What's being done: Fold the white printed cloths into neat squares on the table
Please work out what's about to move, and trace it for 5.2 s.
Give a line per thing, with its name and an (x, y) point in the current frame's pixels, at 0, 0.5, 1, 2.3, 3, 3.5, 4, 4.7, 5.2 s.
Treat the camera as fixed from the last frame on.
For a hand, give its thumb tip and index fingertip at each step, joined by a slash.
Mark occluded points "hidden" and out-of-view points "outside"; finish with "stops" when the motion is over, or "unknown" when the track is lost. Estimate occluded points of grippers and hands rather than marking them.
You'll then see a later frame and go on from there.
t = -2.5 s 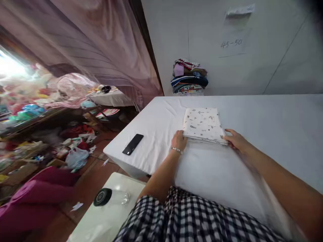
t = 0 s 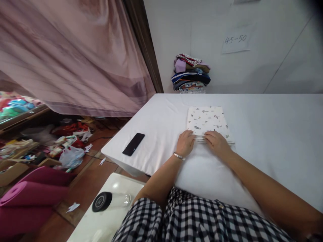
left hand: (194, 139)/(197, 137) (192, 138)/(197, 138) (196, 139)/(197, 140) (192, 138)/(193, 139) (188, 138)/(190, 138) (187, 139)/(188, 141) (189, 143)/(189, 135) (188, 138)/(190, 136) (187, 138)/(191, 138)

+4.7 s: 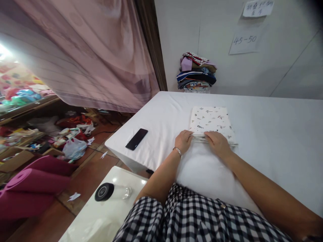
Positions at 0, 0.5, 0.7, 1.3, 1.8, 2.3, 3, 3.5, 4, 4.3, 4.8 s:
right hand: (207, 137)/(203, 134) (205, 140)/(202, 137) (205, 139)/(203, 139) (207, 138)/(205, 139) (204, 139)/(203, 138) (206, 137)/(204, 138) (204, 139)/(202, 137) (203, 137)/(200, 138) (203, 138)/(200, 138) (199, 140)/(194, 140) (200, 138)/(197, 139)

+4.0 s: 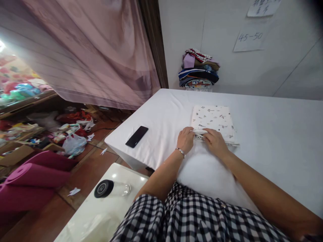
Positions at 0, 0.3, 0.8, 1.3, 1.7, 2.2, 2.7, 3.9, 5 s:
left hand: (192, 135)/(195, 136) (191, 135)/(194, 135) (193, 136)/(195, 136) (192, 134)/(194, 136) (190, 133)/(192, 134) (194, 137)/(190, 129) (189, 137)/(192, 131) (189, 139)/(200, 136) (208, 128)/(203, 121)
right hand: (204, 137)/(201, 137) (201, 139)/(195, 139) (201, 137)/(198, 138) (199, 138)/(196, 137) (195, 136)/(194, 139) (204, 137)/(200, 134) (217, 143)/(210, 138) (228, 145)/(220, 138) (215, 127)/(218, 122)

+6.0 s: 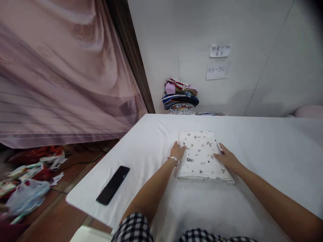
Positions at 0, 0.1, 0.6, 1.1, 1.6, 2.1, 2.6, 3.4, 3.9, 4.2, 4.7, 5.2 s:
white printed cloth: (201, 155) (201, 155) (202, 156) (212, 160) (229, 166) (235, 169) (248, 168) (232, 168) (215, 166) (208, 150) (204, 155) (202, 154)
left hand: (185, 147)/(178, 142) (184, 147)/(178, 145) (187, 148)/(183, 149) (193, 154)/(192, 153) (229, 167)/(220, 161) (237, 175)/(232, 163) (253, 180)/(245, 171) (223, 159)/(218, 157) (205, 157)/(199, 150) (193, 145)/(192, 137) (197, 153)/(195, 144) (222, 187)/(222, 163)
right hand: (214, 153)/(220, 144) (217, 154)/(223, 145) (215, 148)/(212, 154) (221, 149)/(220, 149) (232, 160)/(227, 158) (232, 182)/(226, 161) (253, 183)/(243, 159) (238, 172)/(230, 152) (222, 158)/(218, 142) (228, 153)/(227, 140) (221, 158)/(223, 151) (223, 159)/(220, 151)

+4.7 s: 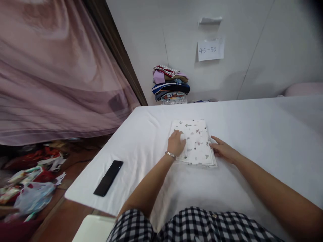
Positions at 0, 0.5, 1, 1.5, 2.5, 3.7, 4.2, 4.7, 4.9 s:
left hand: (185, 141)/(184, 132) (209, 168)/(208, 147) (200, 158)/(198, 141) (196, 147)/(193, 138) (185, 124)/(179, 120) (201, 121)/(198, 121) (186, 127)/(182, 121) unknown
right hand: (209, 143)/(212, 136) (210, 144)/(209, 136) (209, 143)/(208, 137) (208, 145)/(211, 138) (207, 146)/(210, 138) (207, 142)/(208, 138) (207, 146)/(209, 138) (208, 147)/(212, 138) (206, 150)/(211, 138)

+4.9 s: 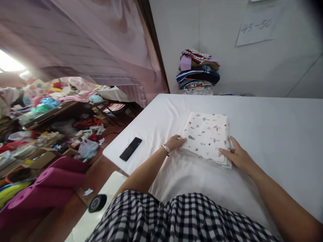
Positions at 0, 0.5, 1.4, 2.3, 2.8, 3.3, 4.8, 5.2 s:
left hand: (186, 139)/(182, 137) (183, 147)/(180, 141) (180, 152)/(179, 148) (179, 154)/(185, 149) (181, 154)/(186, 149) (180, 155)/(186, 151) (175, 149)/(175, 145) (174, 150)/(176, 145)
right hand: (221, 148)/(231, 137) (226, 150)/(233, 138) (201, 157)/(197, 153) (203, 139)/(205, 132) (199, 120)/(200, 117) (190, 116)/(195, 117) (206, 164)/(200, 154) (209, 164)/(202, 154)

